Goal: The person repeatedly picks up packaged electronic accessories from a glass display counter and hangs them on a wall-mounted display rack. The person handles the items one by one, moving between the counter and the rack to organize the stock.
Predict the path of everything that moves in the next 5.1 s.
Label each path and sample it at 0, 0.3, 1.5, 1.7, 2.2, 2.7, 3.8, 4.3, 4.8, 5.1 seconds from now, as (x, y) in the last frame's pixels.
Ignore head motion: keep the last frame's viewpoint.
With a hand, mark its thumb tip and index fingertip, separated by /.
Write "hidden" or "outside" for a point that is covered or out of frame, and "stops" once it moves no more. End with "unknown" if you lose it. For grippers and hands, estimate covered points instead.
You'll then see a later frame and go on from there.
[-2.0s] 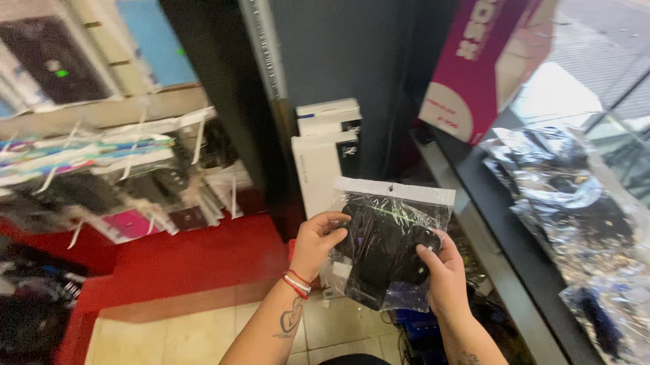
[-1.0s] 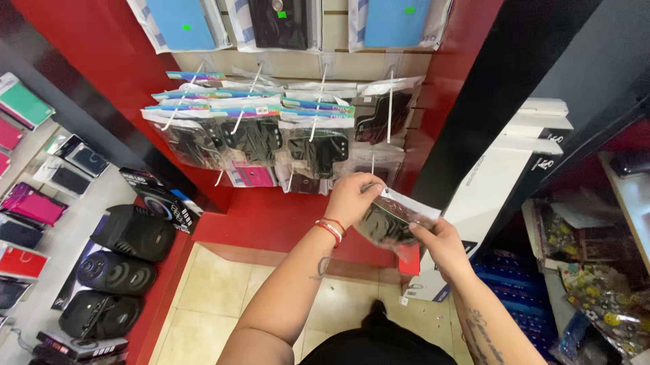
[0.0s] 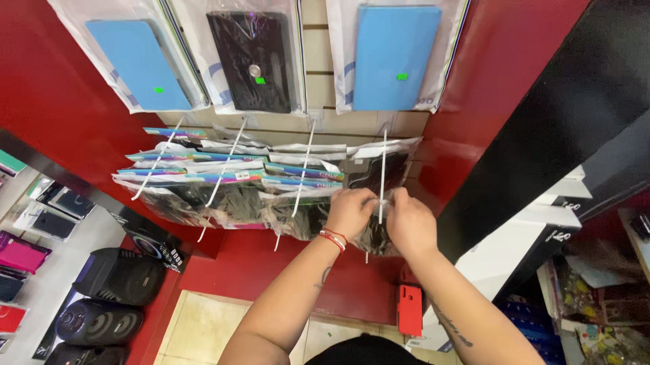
black armband in clear bag with white header: (378, 223) (378, 196) stops
left hand: (376, 201)/(378, 199) (372, 182)/(375, 178) outside/(484, 364) outside outside outside outside outside outside outside
right hand: (392, 208)/(395, 201) (392, 191)/(387, 189) outside outside outside outside outside outside outside outside

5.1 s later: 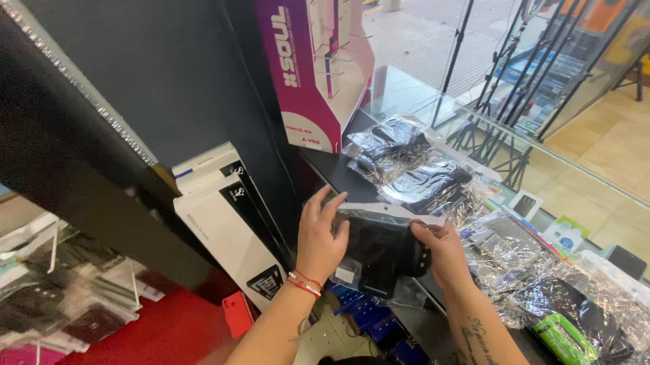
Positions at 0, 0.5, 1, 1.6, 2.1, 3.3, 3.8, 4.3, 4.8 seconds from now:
black armband in clear bag with white header: (384, 251) (341, 280) (258, 304) (116, 348) (88, 288) (81, 241) (77, 253) stops
left hand: (343, 223)/(346, 194) (309, 251)/(310, 251) (227, 289)/(232, 281) (84, 345)/(86, 339) (57, 281)/(64, 280) (60, 242)/(61, 232) (118, 274)/(124, 268) (209, 295)/(216, 288) (308, 280)/(320, 273)
right hand: (411, 229)/(413, 223) (352, 249)/(353, 241) (255, 288)/(247, 275) (115, 332)/(111, 325) (86, 281)/(79, 279) (88, 268)/(73, 245) (136, 288)/(134, 268) (226, 313)/(226, 288) (322, 299)/(329, 275)

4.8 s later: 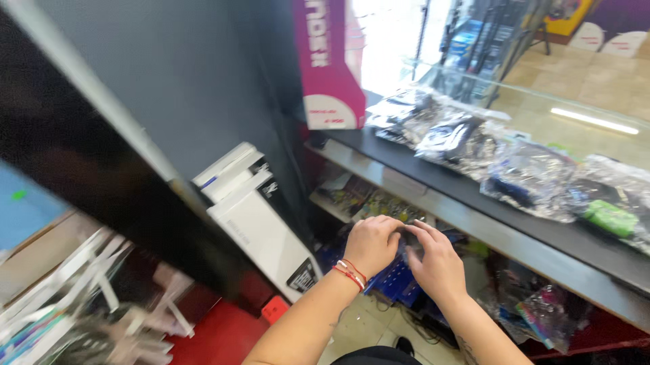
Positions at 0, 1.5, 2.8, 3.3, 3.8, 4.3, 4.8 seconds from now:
gray and blue pouch in bag with rainbow header: (530, 180) (527, 151) (457, 182) (384, 221) (285, 313) outside (137, 345)
left hand: (395, 235)/(403, 227) (499, 143)/(495, 152) (438, 167)/(427, 164) (357, 214)/(345, 208) (269, 305)/(244, 290) (164, 363)/(157, 359) (134, 320)/(132, 316)
right hand: (409, 250)/(407, 228) (515, 181)/(523, 176) (466, 175)/(463, 165) (379, 193)/(374, 191) (275, 280)/(274, 275) (183, 350)/(174, 328) (140, 309)/(140, 306)

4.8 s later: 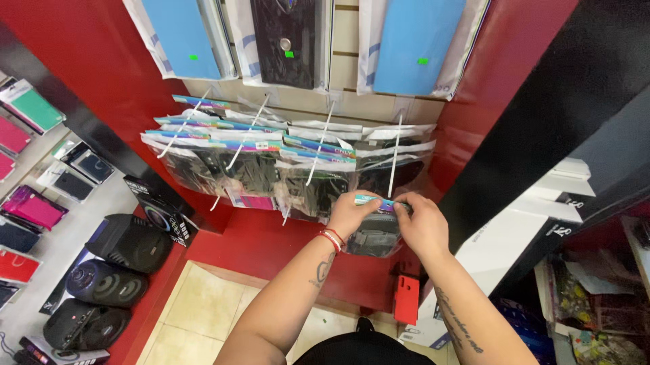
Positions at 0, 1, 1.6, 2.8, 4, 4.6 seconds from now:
gray and blue pouch in bag with rainbow header: (378, 225) (388, 190) stops
left hand: (381, 203)/(380, 198) (385, 167)/(385, 165) (374, 210)/(375, 194) outside outside outside
right hand: (398, 205)/(397, 202) (400, 188)/(393, 162) (446, 244)/(431, 221) outside outside outside

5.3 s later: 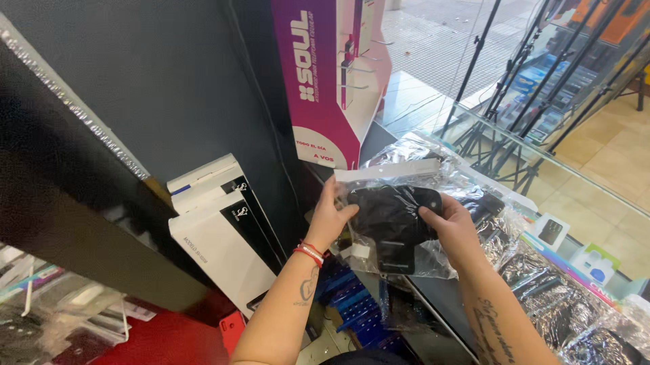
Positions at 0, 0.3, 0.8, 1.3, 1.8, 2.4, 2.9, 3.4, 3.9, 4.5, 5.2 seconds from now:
wide black armband in clear bag: (394, 218) (361, 244) (277, 301) outside outside outside outside outside stops
left hand: (357, 209)/(340, 173) (325, 213)/(319, 199) (246, 292)/(255, 291) outside outside outside outside outside (106, 345)/(114, 336) (327, 288)/(335, 283) (409, 215)/(416, 197)
right hand: (413, 209)/(417, 201) (368, 230)/(371, 221) (281, 281)/(278, 276) outside outside outside outside outside (154, 340)/(150, 325) (350, 287)/(353, 268) (415, 217)/(425, 191)

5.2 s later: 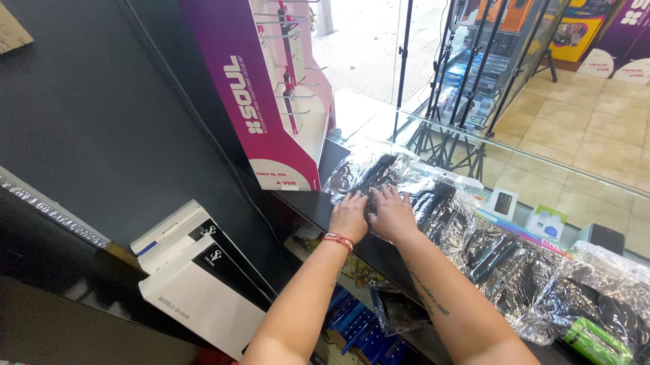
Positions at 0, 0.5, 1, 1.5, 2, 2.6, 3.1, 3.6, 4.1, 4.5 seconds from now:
black armband with gray trim in clear bag: (371, 177) (364, 183) (361, 185) (360, 205) (362, 214) (351, 232) (290, 287) outside outside outside
left hand: (365, 216)/(368, 198) (354, 212)/(360, 196) (317, 183)/(333, 185) (337, 214)/(337, 199) (328, 230)/(328, 202) (313, 223)/(288, 193) (246, 269)/(246, 267) outside outside outside
right hand: (369, 217)/(372, 191) (372, 210)/(368, 189) (387, 192)/(384, 180) (381, 256)/(374, 227) (391, 203)/(407, 182) (374, 216)/(373, 211) (294, 274)/(293, 271) outside outside outside

